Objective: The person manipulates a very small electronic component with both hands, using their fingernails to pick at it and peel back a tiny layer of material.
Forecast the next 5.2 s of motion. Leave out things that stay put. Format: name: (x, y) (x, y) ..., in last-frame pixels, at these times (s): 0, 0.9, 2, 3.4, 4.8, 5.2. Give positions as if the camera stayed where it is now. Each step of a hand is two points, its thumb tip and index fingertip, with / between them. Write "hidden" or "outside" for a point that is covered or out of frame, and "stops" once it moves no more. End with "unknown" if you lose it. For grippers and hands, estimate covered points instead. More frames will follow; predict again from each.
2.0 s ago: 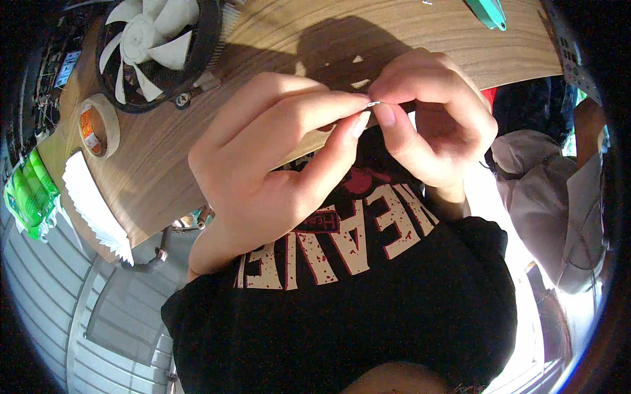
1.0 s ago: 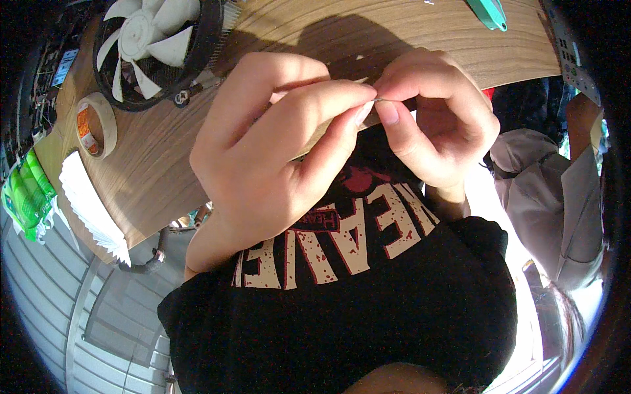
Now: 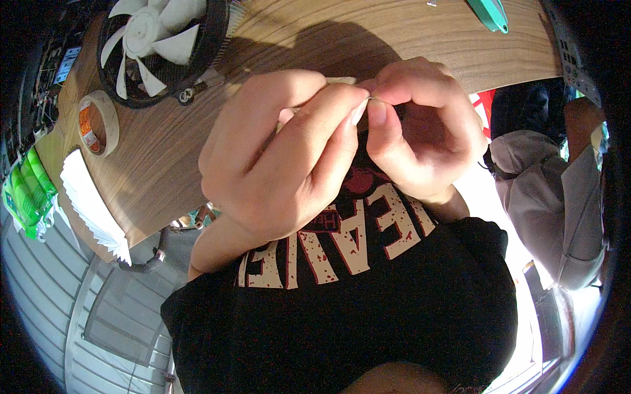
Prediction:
tiny silver metal component: (371, 98) (377, 89) hidden hidden (367, 87) (412, 160)
left hand: (341, 98)/(349, 91) (360, 90)/(353, 79) (348, 106)/(333, 89) (358, 105)/(341, 92) (311, 122)/(299, 59) (359, 159)/(340, 133)
right hand: (370, 106)/(382, 86) (417, 78)/(425, 69) (365, 62)/(364, 47) (374, 84)/(381, 78) (415, 105)/(424, 64) (411, 176)/(438, 149)

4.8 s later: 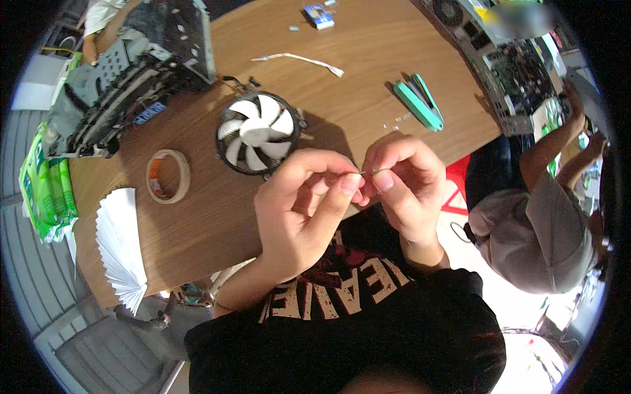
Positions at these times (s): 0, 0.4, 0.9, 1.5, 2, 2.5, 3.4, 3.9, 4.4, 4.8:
tiny silver metal component: (363, 173) (378, 194) (377, 195) (377, 194) (378, 194) (376, 196) (378, 207) (384, 222) (376, 225) (363, 203)
left hand: (349, 183)/(347, 166) (362, 200)/(356, 187) (365, 200)/(357, 187) (364, 194)/(361, 185) (356, 194)/(360, 188) (357, 194)/(359, 187) (359, 200)/(359, 193) (382, 212)/(376, 204) (361, 214)/(360, 210) (347, 197)/(349, 200)
right hand: (375, 177)/(376, 165) (378, 200)/(383, 187) (376, 200)/(381, 187) (379, 199)/(380, 185) (378, 202)/(378, 186) (375, 200)/(376, 188) (375, 210)/(373, 199) (379, 226)/(379, 217) (375, 237)/(375, 225) (380, 192)/(381, 183)

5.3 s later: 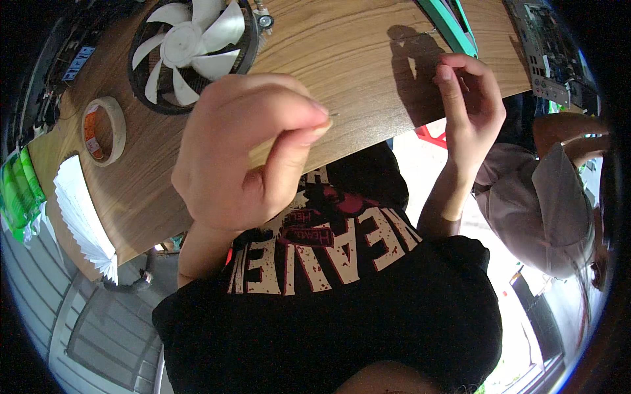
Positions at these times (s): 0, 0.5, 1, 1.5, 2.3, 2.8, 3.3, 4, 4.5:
tiny silver metal component: (332, 115) (357, 107) (359, 105) (356, 108) (383, 173) (378, 167) (377, 176) (363, 169) (363, 168)
left hand: (296, 114)/(303, 109) (348, 110)/(345, 100) (345, 106)/(344, 96) (343, 112)/(342, 99) (357, 156)/(368, 157) (358, 153)/(365, 154) (362, 162)/(369, 170) (350, 163)/(357, 162) (351, 160)/(358, 151)
right hand: (442, 71)/(446, 59) (402, 157)/(396, 153) (384, 122)/(382, 116) (389, 146)/(388, 138) (382, 179)/(382, 160) (380, 174)/(382, 159) (381, 185)/(379, 168) (376, 174)/(375, 163) (372, 178)/(370, 163)

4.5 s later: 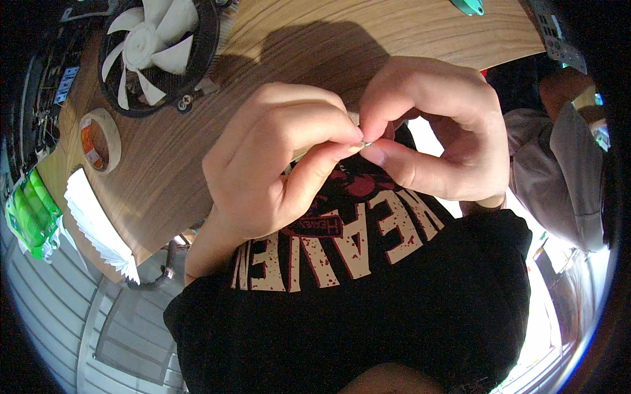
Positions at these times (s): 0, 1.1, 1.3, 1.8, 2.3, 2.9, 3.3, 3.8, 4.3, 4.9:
tiny silver metal component: (366, 144) (362, 131) (362, 129) hidden hidden (386, 139) (377, 123) (366, 121) (370, 117) (361, 96)
left hand: (352, 136)/(356, 124) (324, 123)/(335, 117) (326, 123)/(335, 117) (338, 118)/(337, 103) (345, 99)/(331, 88) (339, 139)/(340, 122) (339, 133)/(340, 124) (342, 135)/(337, 118) (341, 129)/(341, 115) (346, 128)/(346, 98)
right hand: (379, 156)/(375, 138) (373, 118)/(372, 104) (376, 129)/(378, 118) (362, 111)/(371, 96) (381, 106)/(406, 88) (410, 126)/(420, 97) (407, 99)/(403, 79) (401, 114)/(405, 100) (408, 107)/(406, 89) (396, 111)/(393, 89)

